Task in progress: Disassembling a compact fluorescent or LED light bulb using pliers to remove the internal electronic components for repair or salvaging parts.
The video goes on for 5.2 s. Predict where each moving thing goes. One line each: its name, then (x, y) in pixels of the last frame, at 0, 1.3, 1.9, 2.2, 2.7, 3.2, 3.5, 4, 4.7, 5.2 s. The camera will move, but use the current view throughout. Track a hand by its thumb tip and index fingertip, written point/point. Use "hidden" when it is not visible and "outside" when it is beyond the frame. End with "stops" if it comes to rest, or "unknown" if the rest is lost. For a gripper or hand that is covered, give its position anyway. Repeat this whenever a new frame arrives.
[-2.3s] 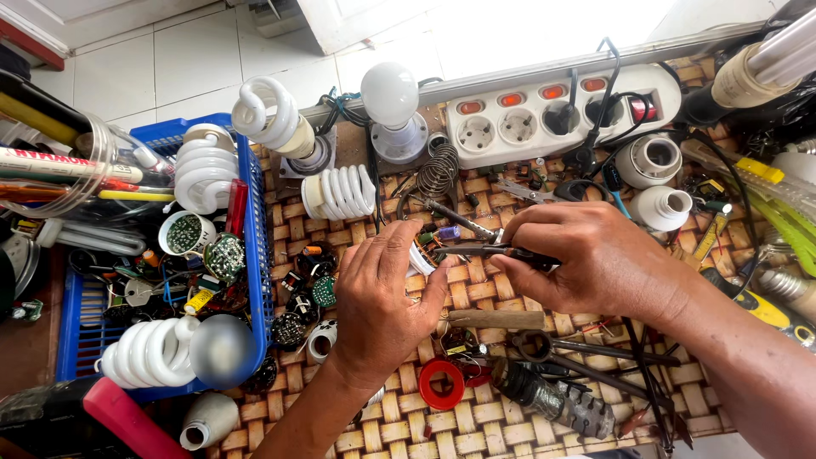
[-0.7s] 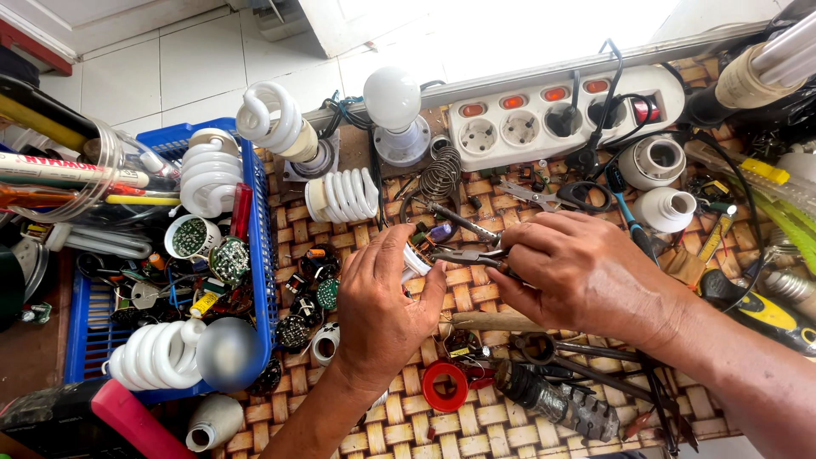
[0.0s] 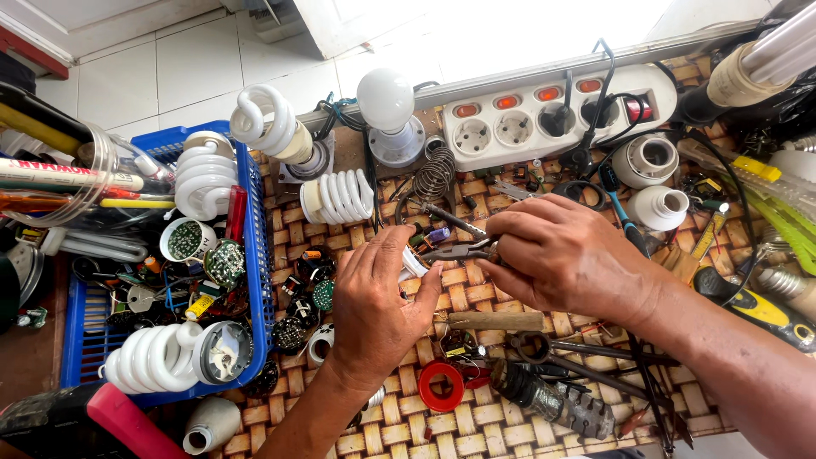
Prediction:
black-handled needle-nose pliers: (482, 252) (485, 255) (484, 255) (486, 257) (488, 265) (484, 244) (476, 251) (477, 262) (474, 266) (477, 273)
white bulb base with exposed circuit board: (416, 256) (415, 252) (416, 253) (417, 256) (416, 256) (406, 248) (398, 245) (396, 245) (400, 253) (402, 253)
left hand: (435, 262)/(412, 231) (434, 256)/(409, 225) (435, 260)/(411, 225) (436, 262)/(412, 228) (433, 262)/(409, 228) (429, 256)/(397, 224) (420, 259)/(392, 220) (417, 256)/(383, 218) (425, 263)/(386, 227) (426, 263)/(389, 225)
right hand: (477, 266)/(509, 257) (483, 267)/(506, 268) (484, 265)/(515, 270) (483, 264)/(529, 275) (483, 274)/(526, 285) (487, 257)/(508, 261) (476, 268)/(498, 260) (477, 275)/(494, 268) (478, 282)/(492, 264) (479, 286)/(497, 273)

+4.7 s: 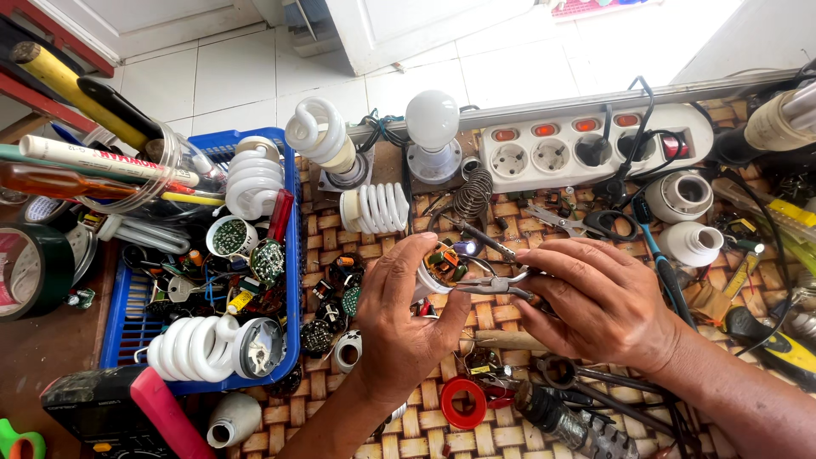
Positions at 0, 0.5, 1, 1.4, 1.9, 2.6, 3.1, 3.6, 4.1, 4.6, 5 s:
black-handled needle-nose pliers: (511, 286) (514, 292) (512, 283) (510, 279) (511, 281) (508, 280) (507, 277) (505, 282) (503, 279) (499, 284) (499, 274)
left hand: (462, 279)/(429, 240) (463, 278)/(431, 238) (457, 280)/(433, 239) (456, 278)/(432, 238) (459, 279)/(433, 239) (465, 280)/(439, 241) (454, 272)/(426, 237) (453, 279)/(432, 240) (452, 271)/(424, 237) stops
right hand: (514, 301)/(528, 285) (515, 305)/(533, 294) (516, 298)/(535, 290) (515, 293)/(526, 282) (517, 296)/(543, 293) (511, 293)/(538, 295) (505, 293)/(538, 295) (507, 296)/(538, 300) (497, 292)/(528, 301) (496, 298)/(530, 308) (501, 292)/(515, 288)

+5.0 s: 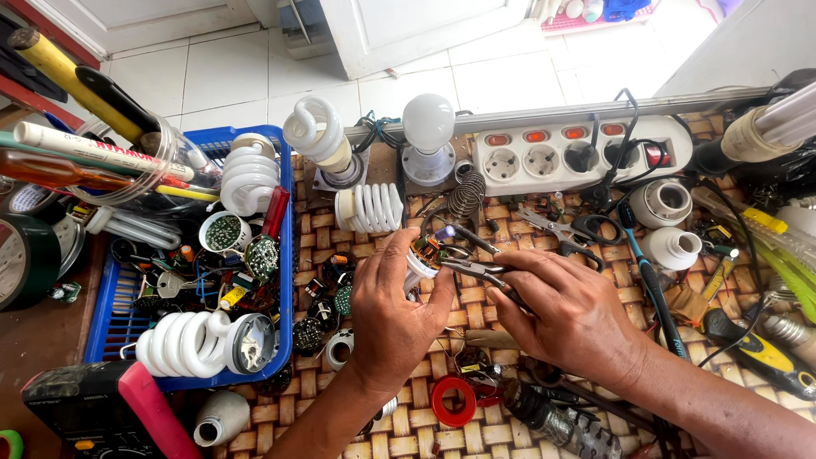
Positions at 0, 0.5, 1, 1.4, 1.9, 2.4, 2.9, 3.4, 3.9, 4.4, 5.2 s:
left hand: (441, 268)/(414, 231) (442, 265)/(417, 233) (445, 275)/(425, 237) (451, 272)/(432, 238) (444, 271)/(421, 237) (437, 270)/(417, 235) (437, 263)/(412, 228) (439, 269)/(415, 230) (446, 275)/(426, 236) (449, 269)/(423, 236) (439, 264)/(413, 227)
right hand: (493, 290)/(506, 287) (495, 292)/(524, 304) (499, 296)/(527, 306) (500, 290)/(530, 298) (487, 301)/(510, 294) (488, 300)/(518, 305) (495, 287)/(506, 281) (491, 290)/(509, 290) (497, 295)/(521, 300) (489, 291)/(516, 291) (495, 294)/(513, 289)

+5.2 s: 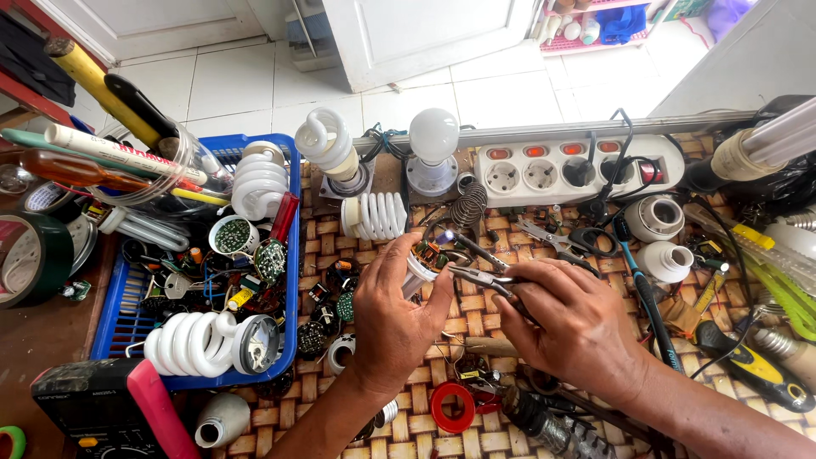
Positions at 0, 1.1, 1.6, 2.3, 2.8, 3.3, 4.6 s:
white bulb base with exposed circuit board: (427, 260) (431, 265) (432, 265) (432, 266) (437, 269) (442, 271) (445, 274)
left hand: (442, 271)/(418, 234) (451, 276)/(426, 241) (451, 275)/(424, 241) (448, 277)/(426, 242) (453, 280)/(437, 246) (456, 278)/(436, 240) (465, 281)/(443, 244)
right hand: (496, 300)/(514, 296) (494, 296)/(507, 291) (495, 295)/(517, 300) (494, 302)/(519, 308) (500, 294)/(527, 300) (503, 307)/(532, 322) (506, 295)/(529, 298)

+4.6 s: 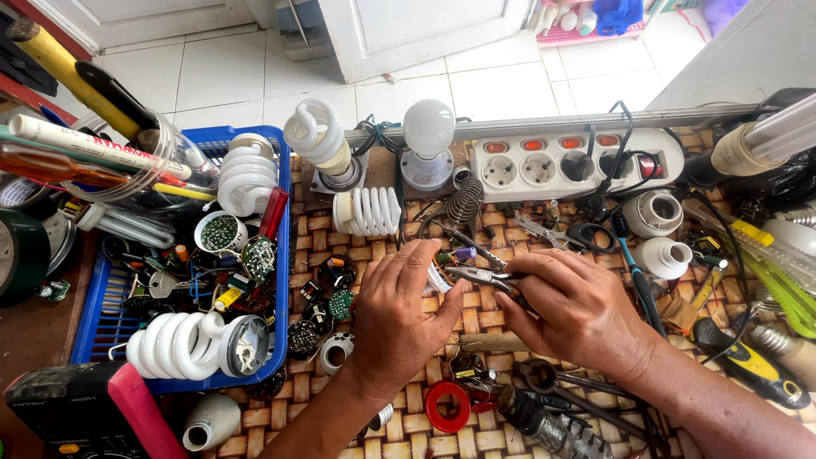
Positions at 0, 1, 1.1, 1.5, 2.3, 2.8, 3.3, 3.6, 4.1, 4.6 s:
right hand: (502, 294)/(526, 297) (496, 295)/(521, 289) (494, 295)/(521, 288) (497, 300)/(528, 301) (496, 290)/(519, 295) (501, 289)/(525, 294) (497, 297)/(523, 295) (497, 294)/(521, 290) (499, 288)/(510, 278) (499, 291)/(514, 283)

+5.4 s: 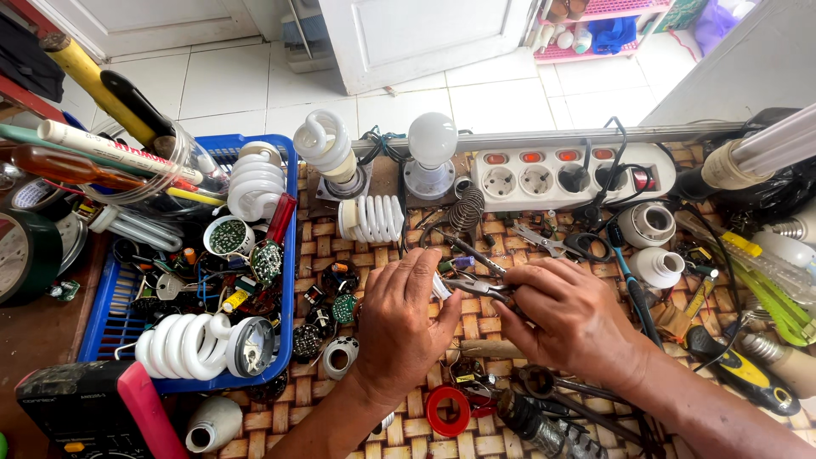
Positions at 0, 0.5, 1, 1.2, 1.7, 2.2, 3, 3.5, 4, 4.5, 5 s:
right hand: (497, 306)/(521, 309) (488, 297)/(509, 302) (487, 302)/(511, 307) (495, 297)/(510, 298) (499, 294)/(519, 300) (499, 295)/(523, 302) (494, 303)/(519, 300) (500, 304)/(531, 311) (507, 299)/(536, 309) (506, 297)/(532, 321) (503, 299)/(514, 292)

